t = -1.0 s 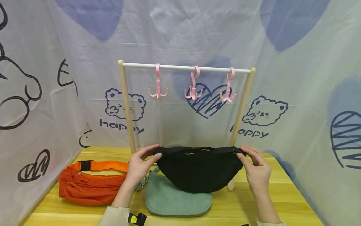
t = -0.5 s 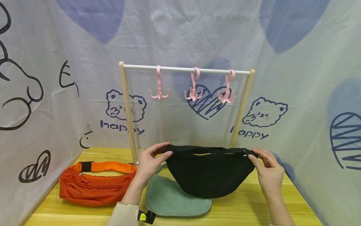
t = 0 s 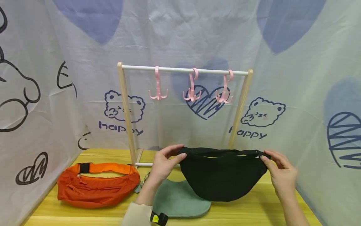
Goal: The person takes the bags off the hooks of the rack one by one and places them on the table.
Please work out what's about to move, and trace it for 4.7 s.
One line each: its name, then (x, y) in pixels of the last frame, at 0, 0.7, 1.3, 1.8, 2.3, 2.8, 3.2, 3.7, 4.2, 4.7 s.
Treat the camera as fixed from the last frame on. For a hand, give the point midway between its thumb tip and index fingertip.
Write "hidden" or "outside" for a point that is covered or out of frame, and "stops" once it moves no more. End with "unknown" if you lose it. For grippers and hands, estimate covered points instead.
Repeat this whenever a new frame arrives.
black crescent shoulder bag: (222, 176) (241, 184) (260, 190) (264, 191) (264, 191) (263, 194) (262, 196) stops
left hand: (183, 149) (203, 155) (220, 161) (227, 158) (225, 158) (222, 160) (222, 163) (221, 165) (221, 165) (218, 162)
right hand: (259, 152) (276, 156) (289, 159) (286, 156) (280, 158) (279, 164) (278, 168) (277, 171) (276, 171) (275, 166)

